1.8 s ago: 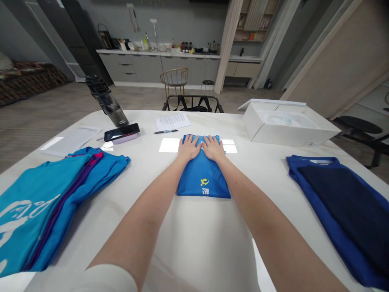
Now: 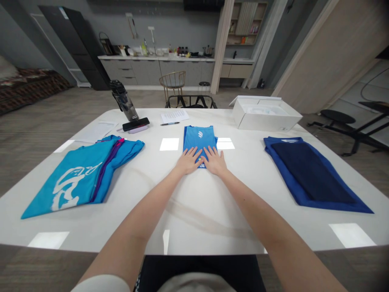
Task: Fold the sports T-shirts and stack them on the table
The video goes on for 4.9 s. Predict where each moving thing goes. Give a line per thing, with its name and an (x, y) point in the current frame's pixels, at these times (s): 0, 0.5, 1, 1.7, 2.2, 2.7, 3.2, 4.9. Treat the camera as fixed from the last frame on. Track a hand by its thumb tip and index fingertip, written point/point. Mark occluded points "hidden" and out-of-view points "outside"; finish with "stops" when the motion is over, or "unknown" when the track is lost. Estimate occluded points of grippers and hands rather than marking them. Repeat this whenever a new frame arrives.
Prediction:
blue T-shirt with white and yellow logos: (201, 147) (200, 149) (200, 150) (200, 159) (202, 167) (203, 179) (202, 179) (338, 175)
left hand: (203, 160)/(201, 150) (202, 170)/(199, 158) (197, 176)/(196, 165) (186, 191)/(193, 183) (187, 193)/(191, 195) (191, 173)/(192, 170) (193, 151)/(188, 149) unknown
right hand: (202, 157)/(204, 148) (203, 169)/(205, 158) (206, 174)/(205, 164) (220, 188)/(215, 179) (220, 195)/(219, 197) (219, 171)/(219, 168) (211, 153)/(216, 152) (319, 148)/(318, 145)

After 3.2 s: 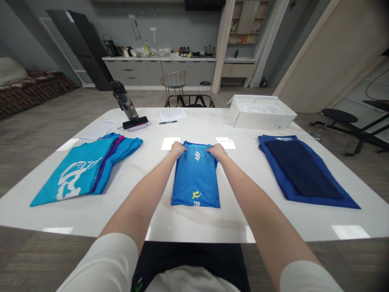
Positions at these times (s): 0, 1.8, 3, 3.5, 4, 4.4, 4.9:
blue T-shirt with white and yellow logos: (196, 174) (301, 171) (303, 166) stops
turquoise T-shirt with white print: (75, 172) (75, 172) (75, 172) (75, 172) (80, 169) (71, 170) (139, 150)
right hand: (206, 150)/(211, 149) (311, 146)/(311, 143) (244, 169)/(241, 168) (143, 174)/(142, 175) (110, 173)/(110, 174) (107, 168)/(108, 167) (184, 161)/(184, 158)

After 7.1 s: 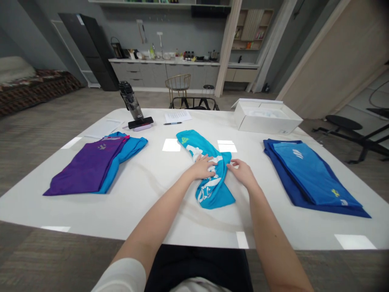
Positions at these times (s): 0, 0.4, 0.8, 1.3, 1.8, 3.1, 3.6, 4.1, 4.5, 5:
turquoise T-shirt with white print: (208, 167) (214, 169) (215, 169) (207, 169) (200, 171) (185, 168) (186, 168) (186, 167) (198, 165) (198, 167)
left hand: (215, 175)/(217, 165) (227, 170)/(224, 167) (228, 171)/(222, 167) (176, 154)/(177, 156) (218, 171)/(214, 163) (190, 154)/(190, 154) (173, 143)/(175, 144) (175, 144)/(178, 142) (152, 150)/(148, 143) (179, 147)/(176, 146)
right hand: (227, 165)/(229, 163) (235, 166)/(234, 163) (235, 165)/(236, 160) (238, 167)/(237, 161) (225, 169)/(222, 168) (191, 162)/(194, 163) (205, 163)/(206, 163) (200, 156)/(202, 156) (246, 160)/(249, 163) (223, 153)/(228, 150)

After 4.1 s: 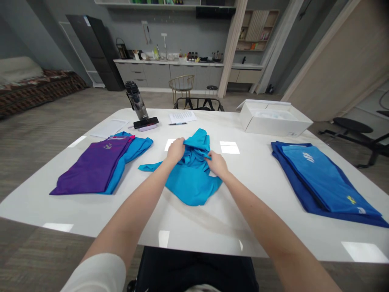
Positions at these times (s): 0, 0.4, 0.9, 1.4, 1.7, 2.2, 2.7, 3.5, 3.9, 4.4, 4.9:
turquoise T-shirt with white print: (192, 169) (204, 167) (204, 169) (204, 168) (203, 169) (204, 173) (203, 166) stops
left hand: (181, 144)/(184, 143) (158, 151)/(154, 143) (185, 148)/(182, 147) (169, 136)/(168, 140) (181, 136)/(176, 138) (194, 143)/(190, 144) (189, 126)/(189, 123) (193, 141)/(190, 135) (189, 141)/(186, 137) (183, 144)/(180, 137) (163, 141)/(167, 138)
right hand: (207, 157)/(209, 157) (254, 163)/(257, 165) (230, 155)/(235, 151) (248, 145)/(249, 148) (238, 140)/(246, 139) (218, 147)/(220, 147) (222, 135)/(223, 132) (264, 144)/(262, 141) (238, 149)/(242, 151) (224, 149)/(224, 148) (205, 145)/(208, 139)

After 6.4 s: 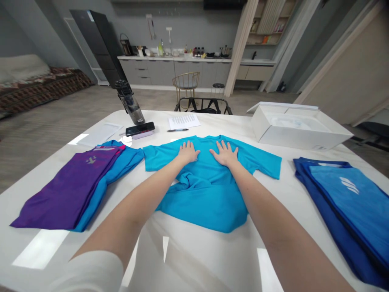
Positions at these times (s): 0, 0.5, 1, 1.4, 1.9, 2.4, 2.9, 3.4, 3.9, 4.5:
turquoise T-shirt with white print: (205, 179) (205, 175) (208, 172) (210, 178) (210, 192) (212, 210) (213, 204) stops
left hand: (199, 150)/(192, 144) (199, 151)/(197, 144) (195, 194)/(194, 185) (184, 211)/(184, 205) (173, 258)/(179, 248) outside outside/(157, 290) (192, 225)/(192, 202) (208, 199)/(205, 179) (192, 156)/(186, 148)
right hand: (211, 148)/(217, 141) (214, 146)/(217, 139) (219, 193)/(221, 186) (244, 228)/(241, 220) (271, 289)/(255, 277) outside outside (242, 233)/(239, 211) (223, 199)/(225, 182) (239, 155)/(242, 151)

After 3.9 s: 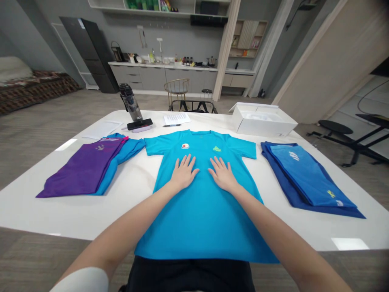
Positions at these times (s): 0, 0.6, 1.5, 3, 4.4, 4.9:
left hand: (198, 170)/(195, 158) (185, 143)/(180, 138) (194, 132)/(189, 128) (202, 165)/(200, 156) (199, 166)/(198, 158) (201, 141)/(197, 136)
right hand: (209, 170)/(211, 160) (221, 141)/(225, 139) (207, 132)/(212, 130) (204, 164)/(205, 155) (203, 169)/(204, 160) (206, 140)/(208, 137)

